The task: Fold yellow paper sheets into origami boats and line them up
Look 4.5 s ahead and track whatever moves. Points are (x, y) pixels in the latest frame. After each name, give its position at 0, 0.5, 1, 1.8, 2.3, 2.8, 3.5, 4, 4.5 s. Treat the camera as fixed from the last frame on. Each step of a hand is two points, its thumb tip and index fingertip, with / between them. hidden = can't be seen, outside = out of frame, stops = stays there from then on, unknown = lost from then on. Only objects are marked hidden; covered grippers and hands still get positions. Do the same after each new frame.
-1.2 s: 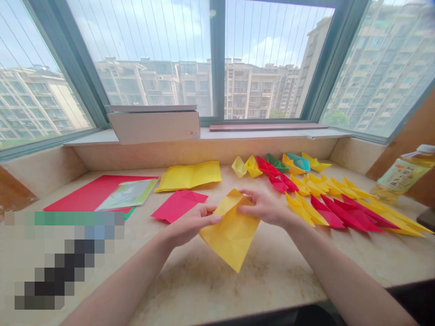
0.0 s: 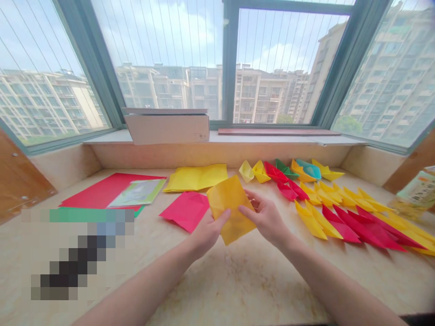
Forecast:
yellow paper sheet: (231, 210) (227, 213) (223, 216) (229, 214) (236, 207) stops
left hand: (234, 210)/(238, 201) (232, 209)/(239, 206) (233, 213)/(241, 214) (226, 201)/(222, 202) (224, 198)/(229, 205) (229, 203)/(233, 211) (226, 199)/(225, 200) (228, 202)/(227, 199) (217, 198)/(221, 203)
right hand: (239, 207)/(237, 191) (239, 215)/(230, 198) (231, 224)/(221, 205) (238, 215)/(230, 197) (243, 205)/(246, 184) (252, 195)/(249, 192) (248, 204)/(249, 201) (248, 203)/(245, 200) (254, 211)/(250, 212)

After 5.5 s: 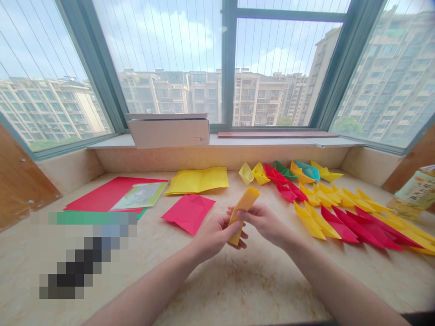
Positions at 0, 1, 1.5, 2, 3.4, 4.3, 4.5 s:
yellow paper sheet: (242, 213) (244, 211) (248, 213) (249, 215) (225, 204) (235, 227) (235, 227)
left hand: (244, 222)/(245, 228) (249, 228)/(248, 238) (251, 227)/(249, 241) (250, 227)/(251, 237) (228, 208)/(231, 200) (242, 222)/(242, 218) (241, 221)/(242, 219)
right hand: (239, 212)/(231, 214) (246, 205)/(233, 211) (239, 212)/(227, 215) (262, 190)/(250, 197) (240, 204)/(236, 213) (237, 212)/(232, 209) (239, 211)/(233, 209)

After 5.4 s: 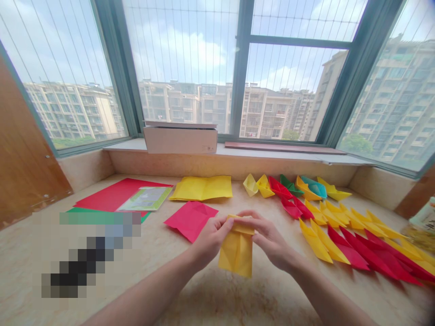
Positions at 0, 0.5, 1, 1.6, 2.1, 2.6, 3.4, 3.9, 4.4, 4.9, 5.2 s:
yellow paper sheet: (237, 249) (241, 241) (241, 247) (245, 236) (243, 226) (240, 233) (240, 228) (241, 227) (244, 224) (241, 220) (242, 221)
left hand: (238, 220)/(244, 229) (242, 230)/(244, 230) (239, 222)/(234, 241) (244, 233)/(243, 231) (241, 224)/(241, 227) (243, 226)/(244, 229) (237, 219)/(241, 220) (239, 219)/(242, 220) (236, 220)/(242, 216) (240, 219)/(233, 208) (245, 227)/(240, 224)
right hand: (248, 234)/(234, 223) (244, 223)/(241, 218) (244, 221)/(238, 228) (242, 231)/(240, 226) (248, 221)/(248, 213) (246, 232)/(232, 223) (251, 213)/(243, 223) (244, 222)/(245, 220) (254, 220)/(250, 215) (254, 218)/(244, 203) (247, 219)/(246, 204)

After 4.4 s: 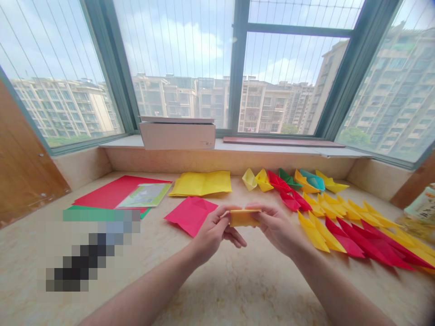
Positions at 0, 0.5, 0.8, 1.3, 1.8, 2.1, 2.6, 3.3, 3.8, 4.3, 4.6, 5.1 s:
yellow paper sheet: (243, 217) (240, 214) (241, 215) (240, 223) (238, 218) (241, 220) (243, 226) (243, 218) (245, 217) (242, 215) (244, 211) (238, 206)
left hand: (235, 214)/(240, 210) (238, 213)/(232, 203) (243, 220)/(239, 218) (248, 231)/(245, 233) (248, 225)/(248, 228) (250, 230)/(250, 236) (252, 238)/(251, 246) (249, 229)/(249, 234) (250, 231)/(246, 242) (244, 227)/(237, 213) (245, 225)/(243, 215) (235, 209)/(237, 211)
right hand: (253, 213)/(249, 208) (253, 212)/(243, 197) (246, 213)/(245, 198) (247, 215)/(243, 220) (247, 217)/(243, 233) (249, 215)/(238, 226) (251, 216)/(242, 230) (256, 210)/(238, 219) (253, 210)/(236, 212) (246, 210)/(237, 219) (241, 216)/(238, 216) (244, 214)/(248, 191)

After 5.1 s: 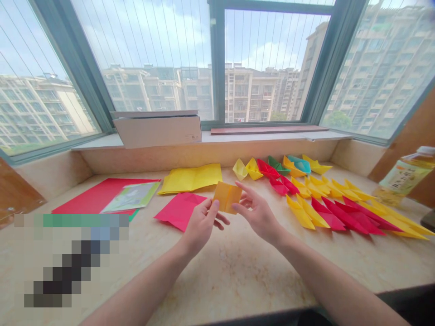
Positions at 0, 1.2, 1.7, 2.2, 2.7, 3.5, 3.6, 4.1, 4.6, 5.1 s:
yellow paper sheet: (227, 198) (217, 206) (215, 208) (215, 209) (216, 209) (222, 211) (221, 211) (220, 210) (223, 216) (222, 215)
left hand: (223, 201)/(227, 203) (214, 196)/(218, 203) (210, 193)/(217, 198) (215, 196)/(216, 204) (216, 197)/(215, 206) (230, 216)/(230, 211) (229, 214)/(228, 213) (227, 211)/(225, 212) (229, 216)/(228, 217) (232, 218)/(231, 215)
right hand: (234, 205)/(237, 182) (230, 219)/(229, 216) (227, 227)/(218, 210) (229, 227)/(221, 218) (233, 218)/(230, 220) (241, 202)/(239, 203) (241, 202)/(238, 203) (239, 201)/(238, 199) (231, 213)/(226, 211) (233, 214)/(231, 218)

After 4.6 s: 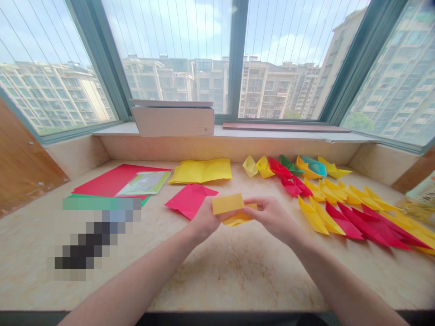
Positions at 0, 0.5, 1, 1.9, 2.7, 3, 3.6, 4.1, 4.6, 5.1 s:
yellow paper sheet: (232, 209) (232, 208) (235, 202) (232, 210) (242, 225) (235, 227) (237, 221) (237, 220) (235, 218) (236, 215)
left hand: (240, 210)/(237, 211) (242, 212)/(240, 209) (246, 216)/(228, 184) (233, 199)/(231, 197) (238, 220)/(242, 208) (238, 215)/(235, 222) (241, 211)/(242, 207) (244, 219)/(244, 209) (241, 220)/(242, 206) (242, 218)/(243, 203)
right hand: (241, 208)/(236, 205) (243, 209)/(240, 212) (246, 203)/(247, 208) (243, 213)/(241, 217) (246, 211)/(241, 204) (244, 210)/(238, 198) (248, 205)/(240, 200) (249, 204)/(240, 194) (252, 205)/(240, 196) (251, 201)/(248, 201)

